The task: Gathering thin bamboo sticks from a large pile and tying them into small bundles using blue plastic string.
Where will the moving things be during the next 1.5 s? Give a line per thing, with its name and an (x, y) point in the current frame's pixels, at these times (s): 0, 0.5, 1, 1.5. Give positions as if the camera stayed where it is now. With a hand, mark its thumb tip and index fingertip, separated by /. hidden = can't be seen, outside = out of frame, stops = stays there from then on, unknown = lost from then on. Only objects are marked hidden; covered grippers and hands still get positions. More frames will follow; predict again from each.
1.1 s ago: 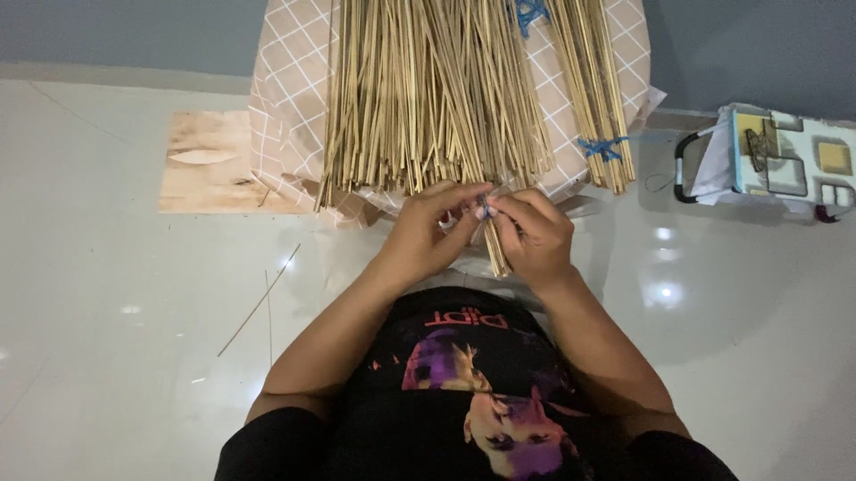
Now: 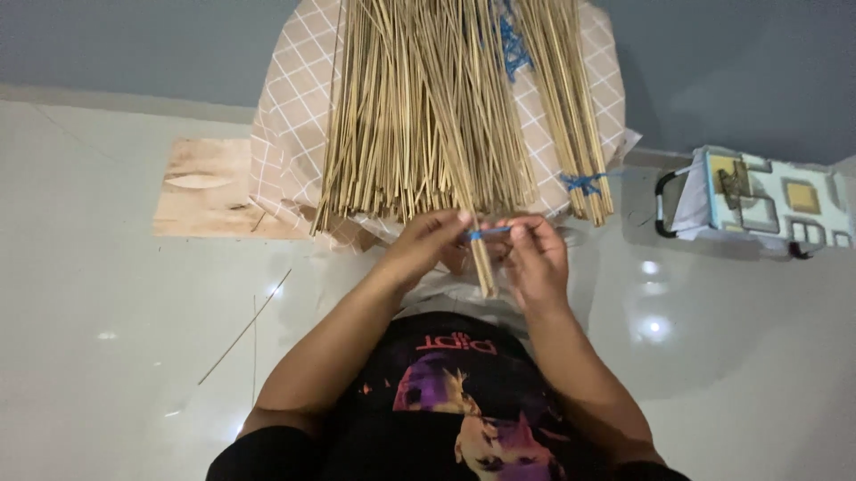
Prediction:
small bamboo stick bundle tied with blue string: (453, 167) (501, 117) (690, 45) (635, 45)
left hand: (467, 215)/(477, 228) (485, 247)/(478, 200) (462, 243)/(463, 215) (458, 245)/(465, 220)
right hand: (518, 223)/(513, 222) (486, 257)/(483, 233) (533, 174)/(537, 164) (635, 157)/(645, 145)

